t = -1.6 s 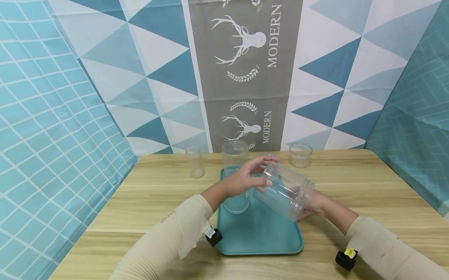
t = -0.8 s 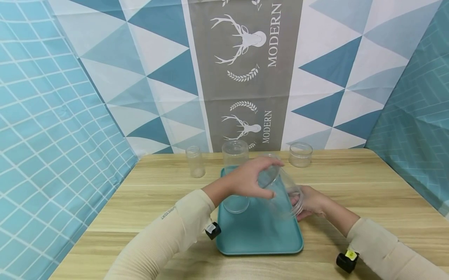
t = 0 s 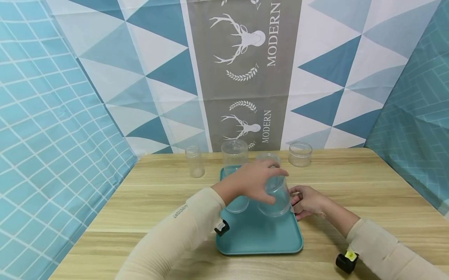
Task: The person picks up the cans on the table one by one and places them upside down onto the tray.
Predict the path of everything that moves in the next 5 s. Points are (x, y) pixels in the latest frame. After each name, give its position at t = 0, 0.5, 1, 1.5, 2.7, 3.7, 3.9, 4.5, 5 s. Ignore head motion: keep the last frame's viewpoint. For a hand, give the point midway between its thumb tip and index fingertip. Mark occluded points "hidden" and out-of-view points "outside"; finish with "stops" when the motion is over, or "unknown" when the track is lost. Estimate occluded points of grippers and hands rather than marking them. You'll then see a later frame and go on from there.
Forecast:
left hand: (279, 188) (280, 187) (284, 190) (284, 190) (260, 183) (216, 171) (210, 171) (194, 163) (190, 158)
right hand: (287, 205) (286, 204) (287, 205) (287, 205) (293, 194) (275, 198) (268, 202) (253, 210) (240, 213)

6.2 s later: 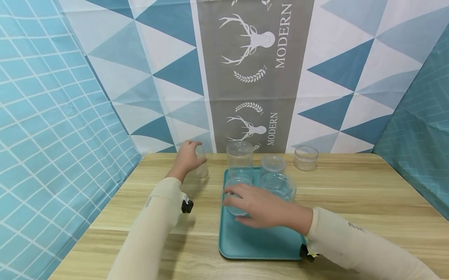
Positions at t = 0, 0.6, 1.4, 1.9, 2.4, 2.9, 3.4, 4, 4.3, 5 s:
tall narrow clear plastic jar: (199, 162) (199, 163) (193, 168) (191, 168) (188, 164) (190, 160) (202, 159) (213, 160) (217, 162) (230, 170)
left hand: (198, 151) (199, 153) (190, 155) (189, 157) (186, 153) (184, 147) (191, 147) (198, 150) (200, 154) (207, 160)
right hand: (225, 215) (219, 210) (210, 200) (206, 199) (208, 189) (214, 175) (222, 165) (227, 159) (231, 160) (246, 162)

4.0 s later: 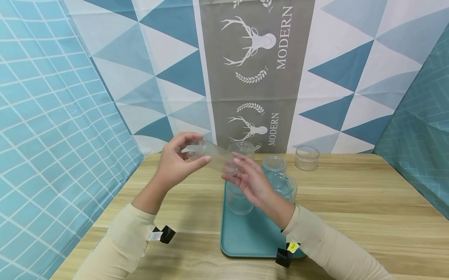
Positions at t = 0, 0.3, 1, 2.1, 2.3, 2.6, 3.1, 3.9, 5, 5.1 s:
tall narrow clear plastic jar: (215, 157) (220, 160) (232, 166) (244, 173) (246, 174) (252, 177) (258, 186) (260, 209) (247, 226) (243, 226)
left hand: (201, 149) (202, 152) (209, 158) (209, 163) (210, 167) (210, 176) (216, 191) (219, 204) stops
right hand: (229, 158) (233, 159) (247, 160) (260, 162) (262, 162) (267, 164) (273, 169) (267, 193) (236, 222) (233, 222)

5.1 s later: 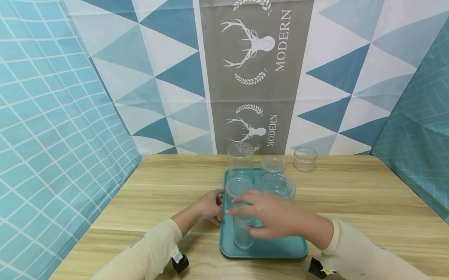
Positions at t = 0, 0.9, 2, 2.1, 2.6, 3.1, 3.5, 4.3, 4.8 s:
tall narrow clear plastic jar: (243, 226) (238, 223) (243, 216) stops
left hand: (220, 206) (221, 204) (221, 203) (221, 202) (216, 195) (221, 185) (236, 185) (275, 207) (291, 216)
right hand: (233, 223) (227, 223) (264, 200) (270, 198) (290, 195) (302, 192) (308, 188) (314, 180) (313, 176)

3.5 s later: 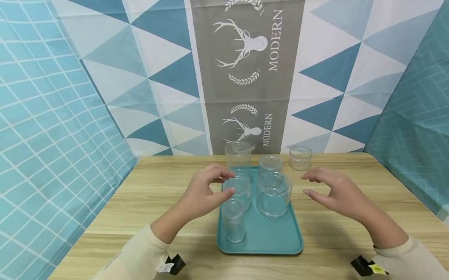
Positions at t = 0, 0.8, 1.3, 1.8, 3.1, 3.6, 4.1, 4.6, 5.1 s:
left hand: (231, 185) (270, 207) (286, 216) (297, 221) (315, 201) (318, 193) (319, 189) stops
right hand: (303, 187) (308, 179) (308, 174) (308, 167) (299, 155) (296, 153) (294, 153) (294, 155) (298, 160)

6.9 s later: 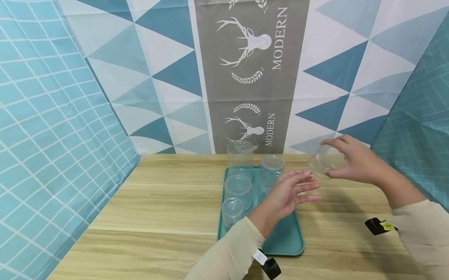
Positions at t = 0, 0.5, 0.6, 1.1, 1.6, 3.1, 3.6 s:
short clear plastic jar: (326, 162) (331, 163) (330, 165) (322, 175) (318, 176) (292, 192) (285, 201)
left hand: (309, 175) (306, 171) (304, 168) (302, 163) (304, 164) (273, 177) (272, 183)
right hand: (323, 159) (326, 161) (326, 163) (319, 173) (318, 176) (301, 211) (292, 220)

